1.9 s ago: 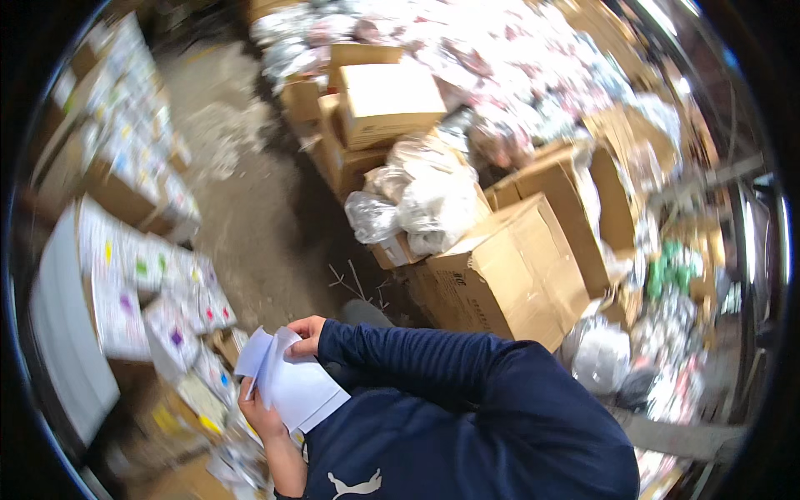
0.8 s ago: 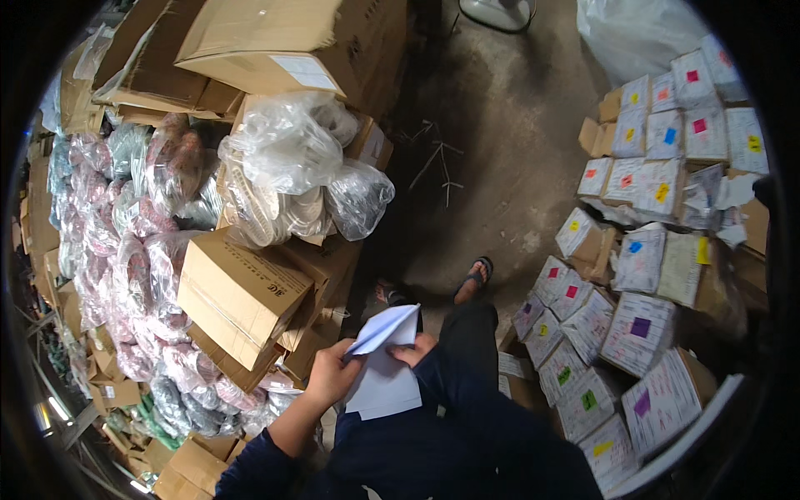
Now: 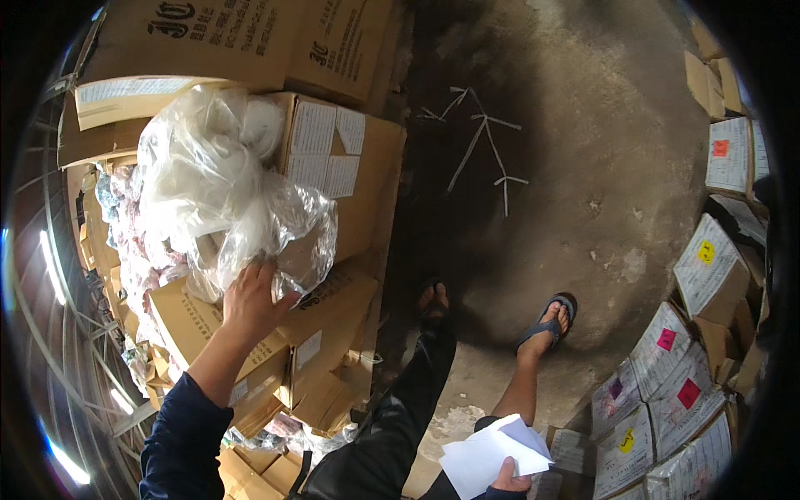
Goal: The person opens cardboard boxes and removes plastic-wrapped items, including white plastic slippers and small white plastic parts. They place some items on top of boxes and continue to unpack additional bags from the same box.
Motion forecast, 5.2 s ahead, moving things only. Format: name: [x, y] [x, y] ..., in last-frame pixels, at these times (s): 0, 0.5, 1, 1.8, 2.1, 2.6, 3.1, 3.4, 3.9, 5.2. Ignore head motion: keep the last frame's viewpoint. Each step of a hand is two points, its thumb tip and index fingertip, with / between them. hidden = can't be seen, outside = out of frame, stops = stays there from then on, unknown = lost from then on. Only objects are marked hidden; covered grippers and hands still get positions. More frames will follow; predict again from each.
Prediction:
white paper sheets: [494, 456] [488, 453] [491, 449] [492, 451] [489, 450] [491, 449] [488, 448] [487, 448] [493, 443] [106, 31]
long clear bag of white parts: [285, 235] [292, 250] [292, 250] [249, 246] [226, 261] [221, 263] [220, 259] [219, 256] [218, 258] [145, 288]
left hand: [289, 294]/[272, 265] outside outside [298, 255]/[299, 205] [287, 288]/[267, 232] [292, 285]/[269, 229] [284, 290]/[262, 238] [283, 292]/[263, 236] [286, 292]/[270, 242] [188, 292]/[182, 289]
right hand: [506, 451]/[517, 438] [502, 449]/[511, 437] [504, 449]/[512, 437] [507, 454]/[512, 442] [504, 454]/[507, 443] [506, 451]/[505, 442] [504, 450]/[502, 443] [504, 449]/[502, 442] [512, 447]/[513, 438] [126, 125]/[126, 97]

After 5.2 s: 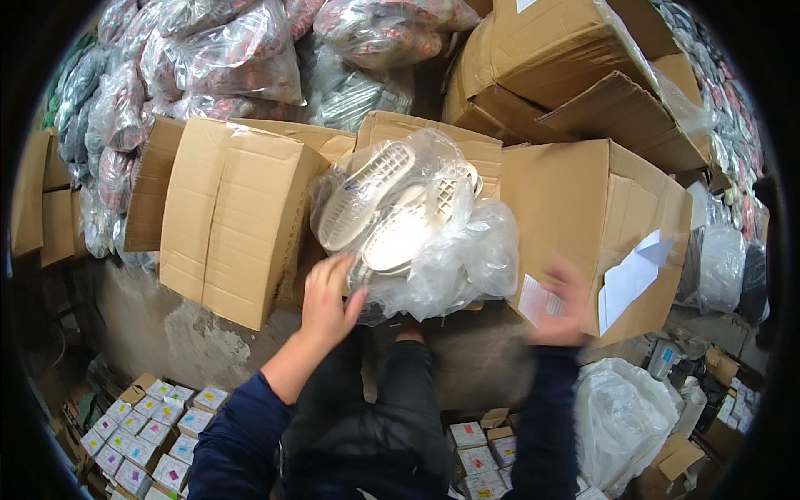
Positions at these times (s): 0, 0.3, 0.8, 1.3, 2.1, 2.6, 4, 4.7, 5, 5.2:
clear bag of white parts: [466, 260] [467, 275] [500, 303] [642, 299] [737, 244] [737, 244] [737, 244] [737, 244] [737, 244] hidden
long clear bag of white parts: [385, 300] [385, 300] [385, 300] [449, 303] [507, 325] [675, 310] [662, 227] [676, 226] [712, 218] [662, 203]
left hand: [365, 290]/[353, 257] [371, 266]/[346, 244] [355, 262]/[336, 260] [437, 371]/[430, 368] [406, 261]/[422, 253] [450, 270]/[495, 235] [320, 352]/[313, 354] [320, 342]/[315, 340] [314, 351]/[309, 352] [322, 358]/[315, 359]
right hand: [533, 288]/[562, 259] [459, 304]/[474, 288] [537, 339]/[542, 319] [732, 336]/[730, 298] [704, 296]/[732, 264] unknown

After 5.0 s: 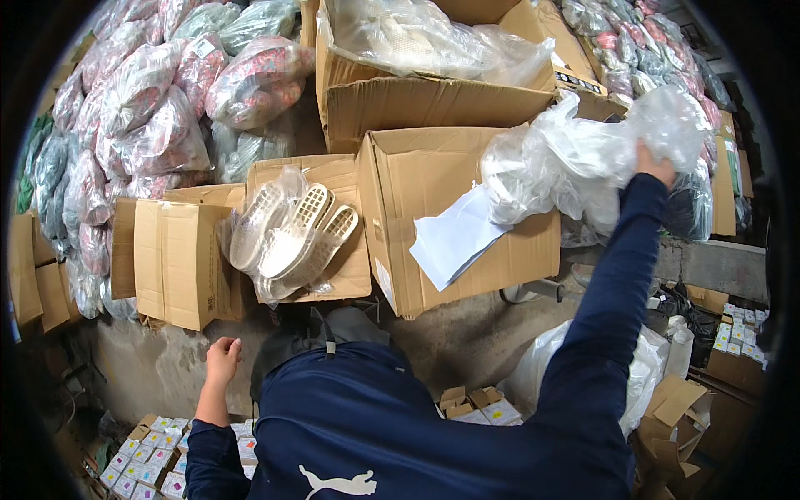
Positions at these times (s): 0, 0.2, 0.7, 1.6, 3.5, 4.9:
long clear bag of white parts: [594, 147] [542, 154] [532, 162] stops
bag of cream shoe soles: [290, 232] [290, 232] [290, 232] [288, 230] [165, 261] [165, 261]
larger bag of black parts: hidden hidden hidden hidden [316, 237] [258, 284]
left hand: [238, 341]/[237, 344] [244, 345]/[242, 349] [240, 342]/[238, 343] [258, 243]/[247, 223] [147, 357]/[153, 358] [197, 246]/[241, 257]
right hand: [634, 137]/[657, 153] [536, 173]/[559, 172] [621, 169]/[617, 155] [291, 227]/[304, 220] [335, 253]/[340, 251] [369, 349]/[367, 339]

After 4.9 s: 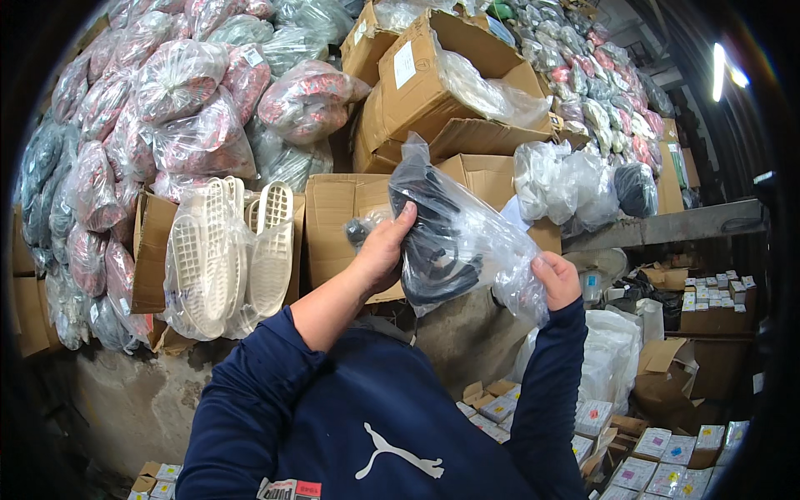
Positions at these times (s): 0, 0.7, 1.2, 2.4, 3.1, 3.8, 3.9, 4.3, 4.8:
larger bag of black parts: [452, 237] [501, 270] [502, 187] [498, 223] [482, 250] [562, 183] [544, 176] [589, 222] [549, 230]
left hand: [412, 203]/[435, 218] [362, 290]/[370, 298] [342, 284]/[345, 288] [464, 224]/[456, 197] [431, 240]/[432, 214] [344, 306]/[347, 308] [342, 306]/[344, 308] [372, 291]/[371, 295] [377, 271]/[375, 277]
right hand: [536, 262]/[524, 265] [544, 247]/[536, 243] [538, 187]/[536, 195] [578, 218]/[571, 211] [577, 240]/[564, 233] [608, 181]/[599, 177] [591, 173]/[582, 169] [632, 208]/[628, 209] [573, 226]/[568, 226]

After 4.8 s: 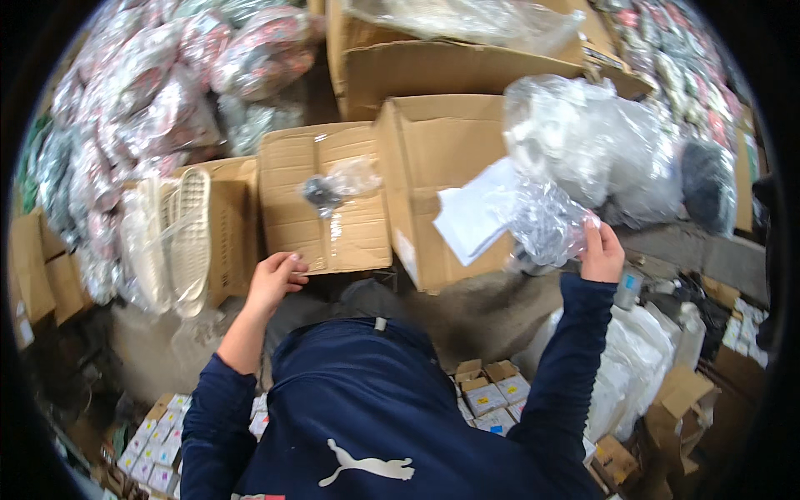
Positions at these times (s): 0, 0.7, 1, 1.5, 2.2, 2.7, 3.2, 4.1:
small bag of black parts: [338, 186] [338, 186] [337, 198] [240, 286] [164, 262] [160, 288] [148, 281] [148, 281]
brown cardboard box with white labels: [325, 200] [325, 200] [325, 200] [325, 200] [325, 200] [325, 200] [325, 200] [307, 202]
left hand: [294, 256]/[301, 258] [288, 330]/[287, 324] [272, 346]/[273, 344] [215, 286]/[235, 241] [131, 263]/[127, 251] [140, 256]/[123, 236] [274, 364]/[273, 347] [271, 248]/[264, 235]
right hand: [595, 223]/[588, 219] [331, 209]/[335, 173] [349, 200]/[356, 191] [280, 352]/[264, 342] [242, 349]/[230, 336] [308, 334]/[309, 321] [300, 227]/[317, 219] [319, 251]/[330, 247]

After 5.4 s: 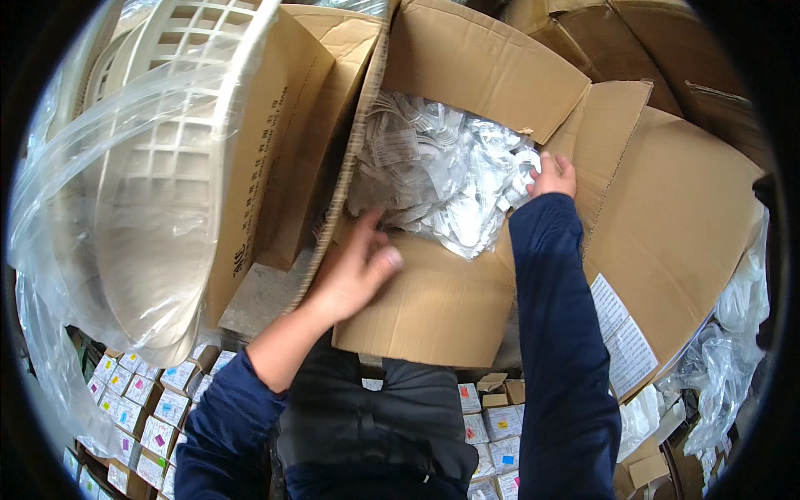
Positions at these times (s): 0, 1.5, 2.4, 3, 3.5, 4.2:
labelled bag of curved white plastic parts: [419, 169] [417, 162] [469, 172] [469, 174] [456, 184] [450, 179]
left hand: [389, 256]/[373, 214] [386, 181]/[374, 183] [412, 187]/[406, 171] [482, 242]/[479, 233] [390, 167]/[384, 154] [413, 147]/[407, 142]
right hand: [541, 153]/[553, 157] [456, 200]/[469, 204] [488, 236]/[493, 221] [491, 204]/[497, 203] [497, 206]/[495, 200] [492, 193]/[498, 182]

